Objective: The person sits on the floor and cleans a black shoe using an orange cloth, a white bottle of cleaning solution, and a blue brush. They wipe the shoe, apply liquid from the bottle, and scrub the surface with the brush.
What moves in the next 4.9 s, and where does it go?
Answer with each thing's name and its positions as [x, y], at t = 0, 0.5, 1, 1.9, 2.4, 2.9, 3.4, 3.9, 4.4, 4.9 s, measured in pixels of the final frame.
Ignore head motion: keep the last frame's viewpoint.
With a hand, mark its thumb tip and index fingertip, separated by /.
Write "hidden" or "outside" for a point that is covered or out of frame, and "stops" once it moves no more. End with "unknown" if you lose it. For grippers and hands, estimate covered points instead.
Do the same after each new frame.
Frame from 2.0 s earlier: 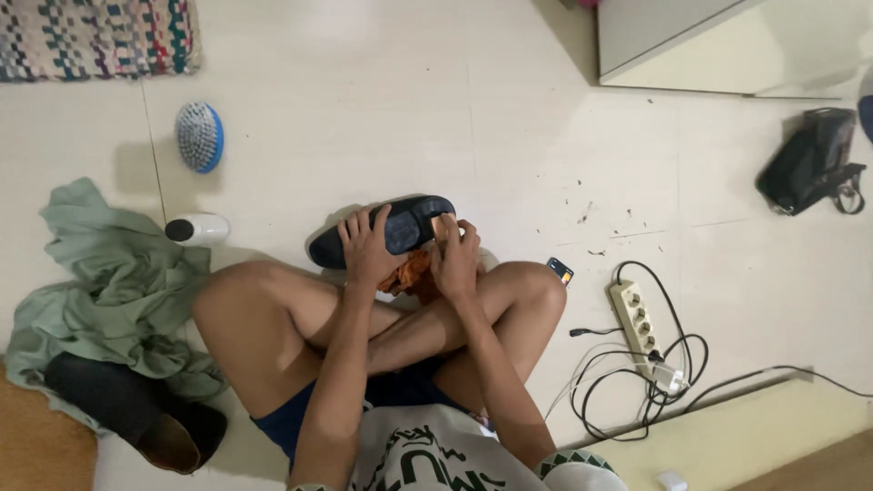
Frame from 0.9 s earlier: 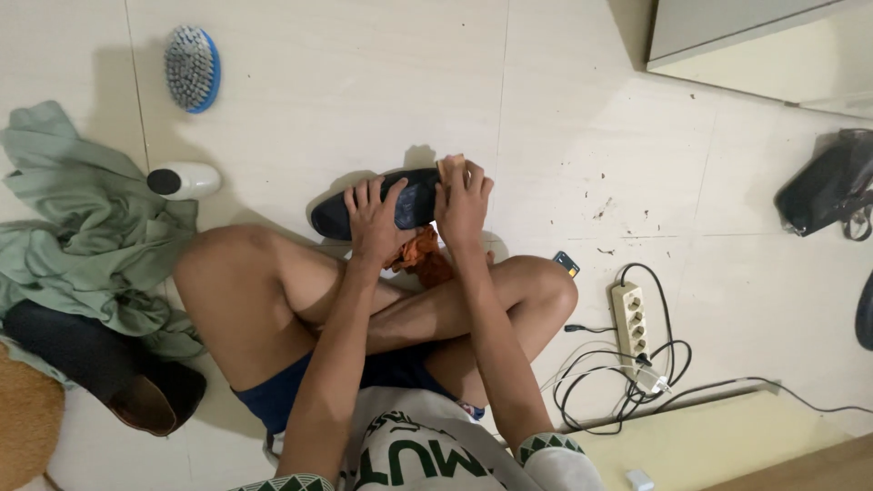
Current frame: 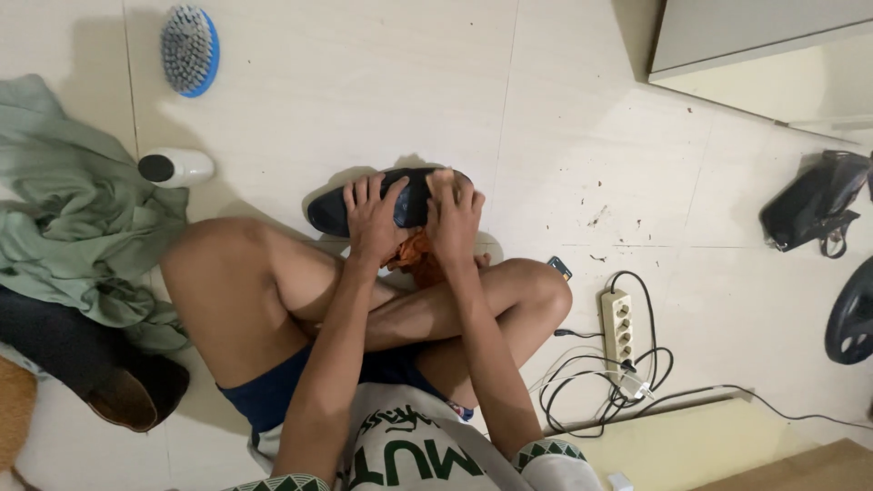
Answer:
small wooden shoe brush: [439, 184] [434, 184] [439, 218] [432, 209] [433, 226] [467, 218] [474, 181] [470, 206] [473, 180] [469, 184]
left hand: [407, 225]/[403, 180] [401, 221]/[403, 179] [398, 221]/[405, 178] [390, 215]/[394, 173] [393, 222]/[393, 174] [405, 238]/[383, 174] [402, 236]/[381, 179] stops
right hand: [432, 198]/[438, 178] [428, 199]/[430, 183] [443, 229]/[434, 214] [431, 226]/[424, 211] [432, 236]/[429, 219] [451, 229]/[480, 205] [464, 190]/[486, 165] [459, 218]/[477, 194] [458, 190]/[478, 166] [457, 194]/[472, 171]

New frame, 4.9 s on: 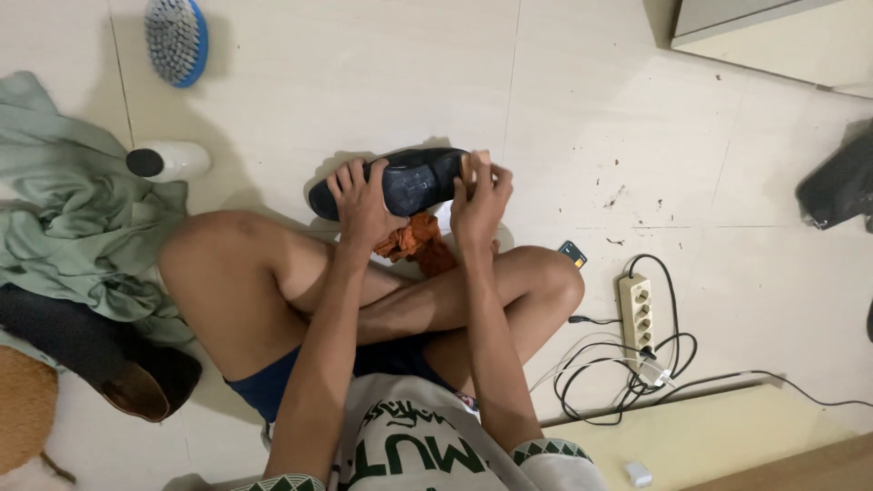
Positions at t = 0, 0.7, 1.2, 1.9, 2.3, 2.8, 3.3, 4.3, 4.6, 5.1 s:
small wooden shoe brush: [472, 169] [473, 169] [471, 201] [475, 193] [477, 168] [479, 204] [490, 159] [468, 202] [464, 175] [463, 200]
right hand: [460, 179]/[474, 155] [460, 178]/[475, 154] [461, 208]/[475, 187] [463, 203]/[479, 181] [466, 174]/[483, 155] [467, 210]/[487, 191] [478, 168]/[496, 147] [454, 212]/[471, 189] [458, 178]/[471, 158] [452, 208]/[466, 187]

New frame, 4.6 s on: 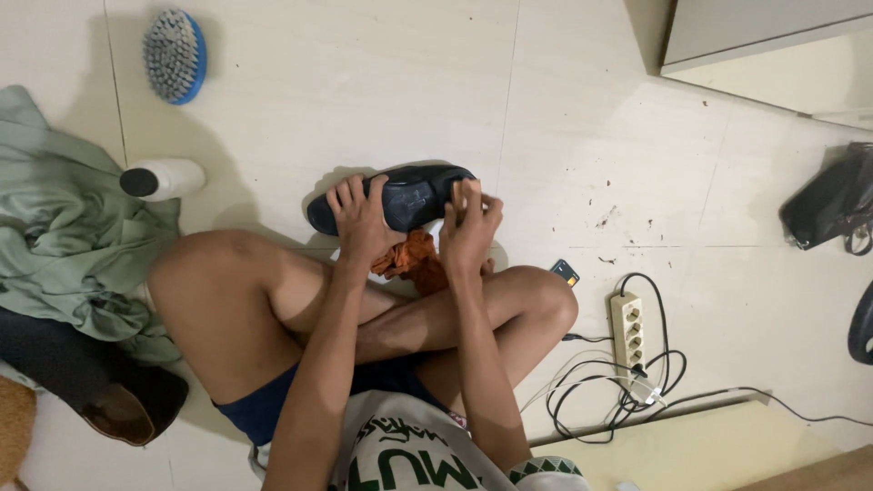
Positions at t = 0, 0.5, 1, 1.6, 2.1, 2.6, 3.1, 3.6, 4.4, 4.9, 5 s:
black leather shoe: [394, 199] [395, 198] [395, 198] [394, 199] [395, 198] [394, 202] [396, 200] [396, 200] [379, 177] [304, 274] [297, 311]
small wooden shoe brush: [461, 196] [459, 221] [469, 164] [463, 189] [464, 218] [456, 168] [470, 221] [463, 175] [473, 213] [469, 249] [469, 249]
orange cloth: [413, 261] [413, 261] [413, 261] [413, 261] [413, 261] [413, 261] [413, 261] [413, 261] [413, 261] [395, 264] [395, 262]
left hand: [400, 231]/[382, 180] [404, 233]/[383, 180] [402, 235]/[384, 181] [403, 232]/[382, 182] [400, 230]/[383, 182] [376, 219]/[382, 185] [396, 228]/[385, 185] [393, 228]/[384, 185] [393, 223]/[341, 170] [334, 328]/[225, 266] [328, 360]/[215, 317]
right hand: [455, 200]/[468, 181] [448, 228]/[463, 208] [454, 173]/[472, 153] [449, 196]/[464, 177] [450, 223]/[473, 209] [440, 171]/[465, 163] [457, 221]/[478, 214] [445, 179]/[473, 165] [480, 210]/[476, 211] [382, 270]/[418, 236] [392, 271]/[413, 248]

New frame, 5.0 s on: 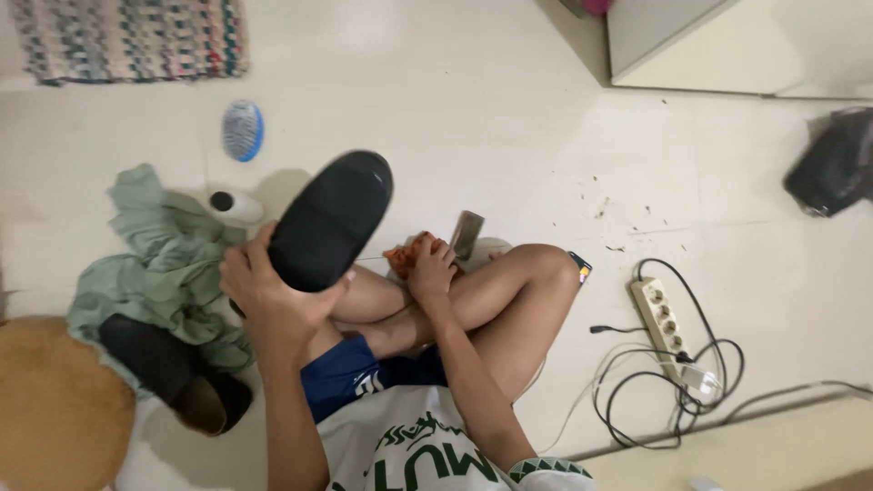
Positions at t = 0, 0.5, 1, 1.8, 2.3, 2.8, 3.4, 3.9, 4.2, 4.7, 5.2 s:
black leather shoe: [322, 229] [342, 280] [373, 320] [380, 322] [376, 338] [374, 315] [385, 329] [407, 340] [389, 332] [383, 333] [385, 323]
orange cloth: [411, 255] [500, 234] [415, 292] [551, 292] [464, 318] [412, 380] [431, 370] [455, 377] [465, 397] [416, 361] [450, 401]
left hand: [348, 273]/[268, 229] [374, 308]/[300, 271] [409, 337]/[347, 315] [401, 361]/[341, 312] [409, 365]/[353, 323] [399, 352]/[345, 314] [418, 363]/[361, 324] [445, 372]/[377, 325] [437, 366]/[350, 320] [421, 358]/[354, 326] [414, 356]/[344, 316]
right hand: [411, 270]/[426, 247] [499, 242]/[505, 255] [433, 262]/[463, 241] [584, 293]/[589, 270] [433, 327]/[456, 293] [415, 387]/[407, 363] [415, 370]/[430, 350] [461, 403]/[469, 364] [481, 402]/[490, 373] [439, 380]/[427, 348] [452, 400]/[475, 358]

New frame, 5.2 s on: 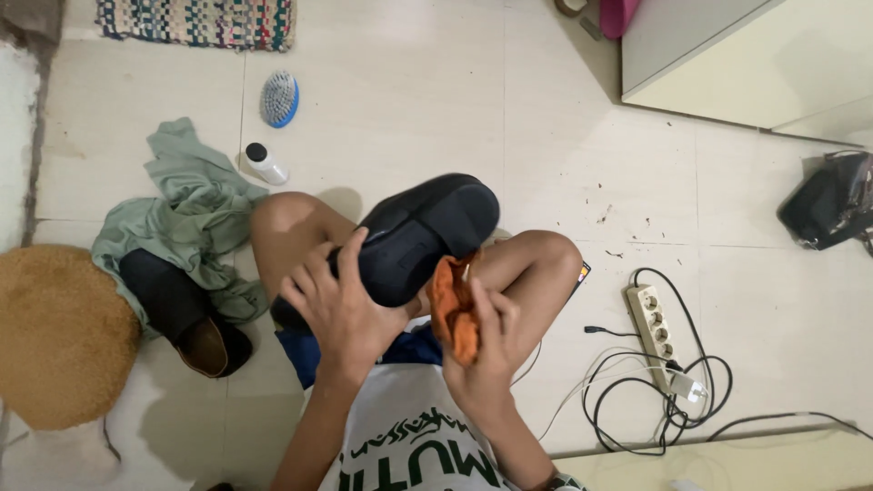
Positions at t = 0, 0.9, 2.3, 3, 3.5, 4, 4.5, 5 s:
black leather shoe: [398, 248] [409, 245] [410, 271] [408, 267] [369, 179] [367, 123] [346, 117] [337, 130]
orange cloth: [454, 306] [430, 291] [484, 223] [506, 222] [475, 237] [420, 207] [449, 142] [496, 109]
left hand: [421, 286]/[363, 234] [411, 275]/[381, 234] [436, 311]/[393, 248] [425, 311]/[406, 242] [381, 217]/[373, 152] [381, 163]/[336, 99] [347, 156]/[308, 99] [351, 162]/[298, 114]
right hand: [453, 325]/[479, 281] [431, 297]/[438, 257] [442, 269]/[448, 234] [482, 214]/[498, 218] [484, 225]/[493, 214] [391, 220]/[413, 208] [452, 170]/[455, 142] [498, 121]/[485, 125]

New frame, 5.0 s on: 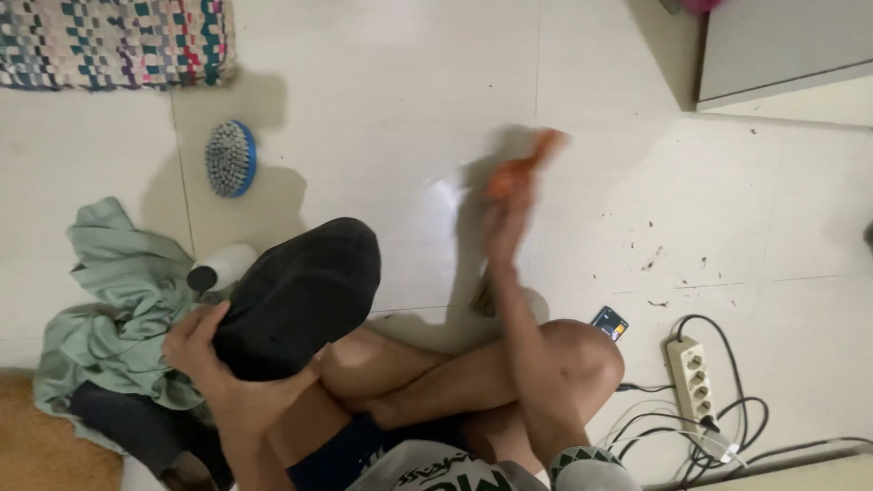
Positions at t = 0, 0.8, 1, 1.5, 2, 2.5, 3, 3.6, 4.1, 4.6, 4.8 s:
black leather shoe: [289, 303] [354, 260] [363, 251] [350, 253] stops
orange cloth: [520, 169] [560, 152] [563, 193] [440, 260] [424, 269] [427, 277] [429, 285] [432, 287] [438, 264] hidden hidden
left hand: [314, 345]/[224, 305] [370, 302]/[340, 232] [359, 288]/[362, 226] [395, 275]/[391, 225] [408, 273]/[394, 227] [404, 274]/[396, 230] [409, 278]/[397, 234] stops
right hand: [522, 187]/[503, 191] [558, 164]/[561, 158] [539, 199]/[576, 172] [440, 261]/[439, 246] [427, 262]/[424, 254] [432, 245]/[428, 246] [434, 269]/[436, 272] [429, 270]/[427, 274] [439, 247]/[439, 254] [436, 255]/[436, 261] [434, 237]/[439, 241]

